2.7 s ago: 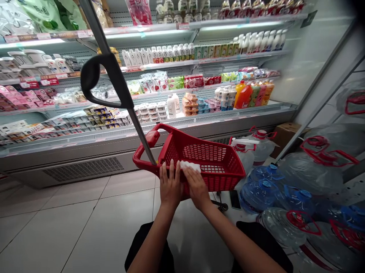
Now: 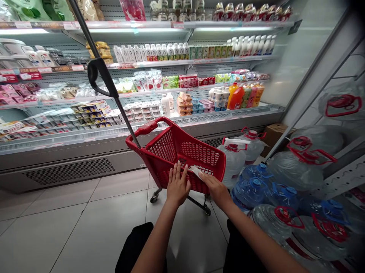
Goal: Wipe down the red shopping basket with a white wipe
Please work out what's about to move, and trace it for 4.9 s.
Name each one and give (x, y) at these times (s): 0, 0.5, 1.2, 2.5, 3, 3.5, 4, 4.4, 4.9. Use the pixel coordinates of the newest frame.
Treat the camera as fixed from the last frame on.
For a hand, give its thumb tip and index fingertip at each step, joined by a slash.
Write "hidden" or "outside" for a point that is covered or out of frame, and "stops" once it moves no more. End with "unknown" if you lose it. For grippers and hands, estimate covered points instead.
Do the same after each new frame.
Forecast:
red wheeled shopping basket: (180, 156) (183, 159) (190, 157) (179, 158) (178, 157) (176, 158) (166, 161) (164, 164) (166, 162)
white wipe: (197, 172) (195, 186) (213, 183) (194, 185) (192, 184) (196, 176) (175, 192) (178, 169) (177, 178)
left hand: (188, 181)/(187, 166) (183, 179)/(181, 166) (206, 187)/(197, 172) (186, 196)/(178, 175) (192, 199)/(186, 179) (185, 198)/(182, 179) (172, 194)/(165, 179) (169, 198)/(160, 181) (173, 198)/(164, 180)
right hand: (210, 185)/(199, 173) (208, 202)/(196, 194) (229, 197)/(218, 186) (206, 190)/(196, 186) (201, 196)/(190, 191) (210, 181)/(199, 177) (186, 201)/(173, 199) (190, 174)/(179, 172) (185, 178)/(178, 178)

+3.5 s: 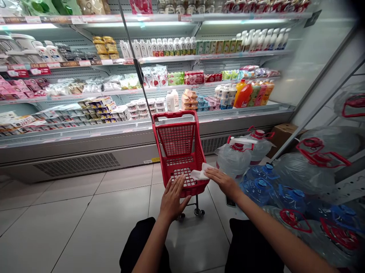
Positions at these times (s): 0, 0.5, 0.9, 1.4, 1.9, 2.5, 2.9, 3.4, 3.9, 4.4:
red wheeled shopping basket: (180, 155) (170, 157) (168, 160) (170, 158) (174, 158) (181, 156) (182, 156) (182, 157) (180, 159) (180, 159)
white wipe: (200, 173) (179, 188) (182, 166) (180, 174) (170, 180) (176, 174) (198, 154) (211, 143) (212, 142) (189, 161)
left hand: (188, 195)/(185, 176) (176, 190)/(169, 174) (173, 193)/(164, 177) (176, 193)/(167, 175) (164, 189)/(156, 174) (180, 186)/(169, 172) (176, 185)/(166, 171) (183, 183)/(175, 168) (183, 185)/(181, 169) (190, 180)/(187, 165)
right hand: (214, 179)/(203, 174) (189, 197)/(177, 195) (194, 171)/(182, 168) (189, 175)/(182, 174) (184, 182)/(172, 178) (185, 182)/(174, 176) (206, 163)/(197, 156) (222, 153)/(210, 145) (224, 153)/(212, 144) (204, 167)/(192, 160)

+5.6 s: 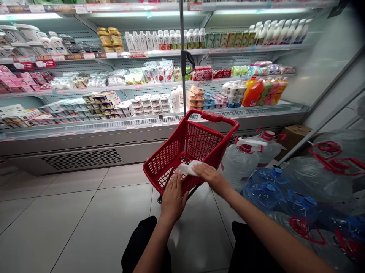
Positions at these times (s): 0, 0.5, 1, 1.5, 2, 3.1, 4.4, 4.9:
red wheeled shopping basket: (188, 155) (187, 155) (187, 154) (189, 153) (196, 154) (195, 154) (198, 152) (192, 155)
white wipe: (189, 168) (202, 152) (194, 159) (186, 177) (209, 160) (202, 185) (205, 182) (229, 169)
left hand: (185, 190)/(180, 172) (179, 193)/(176, 176) (178, 194)/(175, 177) (180, 191)/(181, 179) (180, 187)/(179, 173) (191, 192)/(187, 177) (206, 199)/(207, 184) (203, 198)/(208, 183)
right hand: (206, 173)/(193, 166) (213, 162)/(203, 153) (208, 168)/(196, 160) (200, 187)/(188, 179) (223, 172)/(211, 160) (212, 202)/(201, 190) (214, 197)/(208, 184) (242, 183)/(233, 170)

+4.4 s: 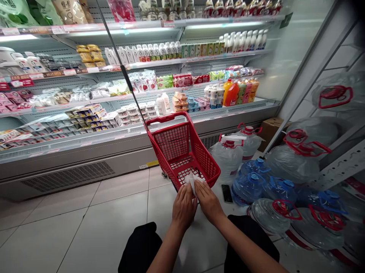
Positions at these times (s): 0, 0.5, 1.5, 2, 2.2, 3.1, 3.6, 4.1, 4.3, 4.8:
white wipe: (192, 180) (212, 165) (217, 167) (214, 172) (217, 168) (220, 176) (215, 174) (215, 176) (211, 175) (198, 170)
left hand: (194, 197)/(193, 182) (192, 196)/(194, 182) (191, 191)/(191, 176) (192, 192)/(191, 176) (198, 192)/(196, 176) (191, 179)/(191, 165) (194, 181)/(194, 167) stops
right hand: (202, 194)/(194, 182) (225, 177)/(214, 166) (228, 179)/(216, 168) (226, 183)/(213, 174) (226, 183)/(213, 172) (222, 192)/(215, 178) (219, 195)/(210, 180) (219, 194)/(210, 180) (222, 191)/(213, 178) (206, 188)/(198, 174)

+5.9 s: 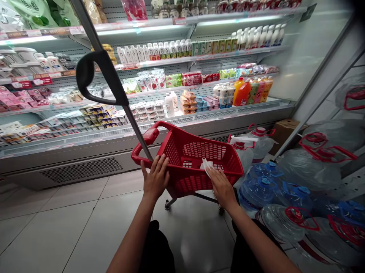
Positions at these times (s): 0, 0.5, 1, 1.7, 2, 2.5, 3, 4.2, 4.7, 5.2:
red wheeled shopping basket: (190, 160) (193, 160) (193, 159) (195, 161) (191, 161) (190, 160) (187, 157) (175, 158) (175, 158) (178, 157)
white wipe: (206, 165) (169, 159) (176, 162) (180, 163) (222, 171) (189, 165) (200, 164) (222, 165) (211, 170) (204, 177)
left hand: (169, 171)/(171, 158) (166, 173)/(169, 159) (163, 172)/(165, 156) (170, 174)/(170, 156) (168, 176)/(167, 157) (178, 182)/(183, 165) (185, 182)/(192, 165) (185, 184)/(190, 167) (185, 185)/(190, 169) (193, 182)/(193, 167)
right hand: (215, 180)/(207, 167) (174, 177)/(167, 163) (187, 178)/(175, 167) (191, 180)/(180, 166) (232, 189)/(221, 174) (201, 184)/(190, 171) (211, 184)/(202, 169) (232, 182)/(222, 167) (222, 179)/(210, 168) (220, 195)/(207, 183)

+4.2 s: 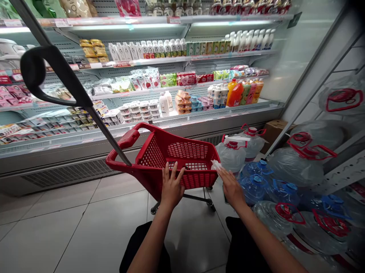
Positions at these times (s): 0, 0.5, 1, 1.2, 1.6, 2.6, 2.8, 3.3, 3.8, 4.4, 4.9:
white wipe: (216, 165) (205, 170) (198, 177) (201, 179) (191, 186) (195, 183) (193, 173) (188, 178) (177, 184) (173, 187) (184, 159)
left hand: (180, 185)/(184, 168) (179, 186)/(184, 169) (187, 182)/(187, 167) (188, 183)/(184, 170) (194, 192)/(185, 174) (172, 193)/(172, 178) (183, 198)/(183, 182) (187, 201)/(181, 183) (183, 196)/(170, 179) (177, 199)/(168, 183) (172, 202)/(178, 188)
right hand: (226, 181)/(216, 167) (215, 178)/(204, 168) (214, 195)/(201, 184) (219, 191)/(205, 183) (202, 197)/(190, 188) (211, 188)/(198, 184) (209, 181)/(196, 174) (203, 178)/(191, 175) (193, 193)/(181, 191) (187, 193)/(175, 192) (193, 169)/(182, 165)

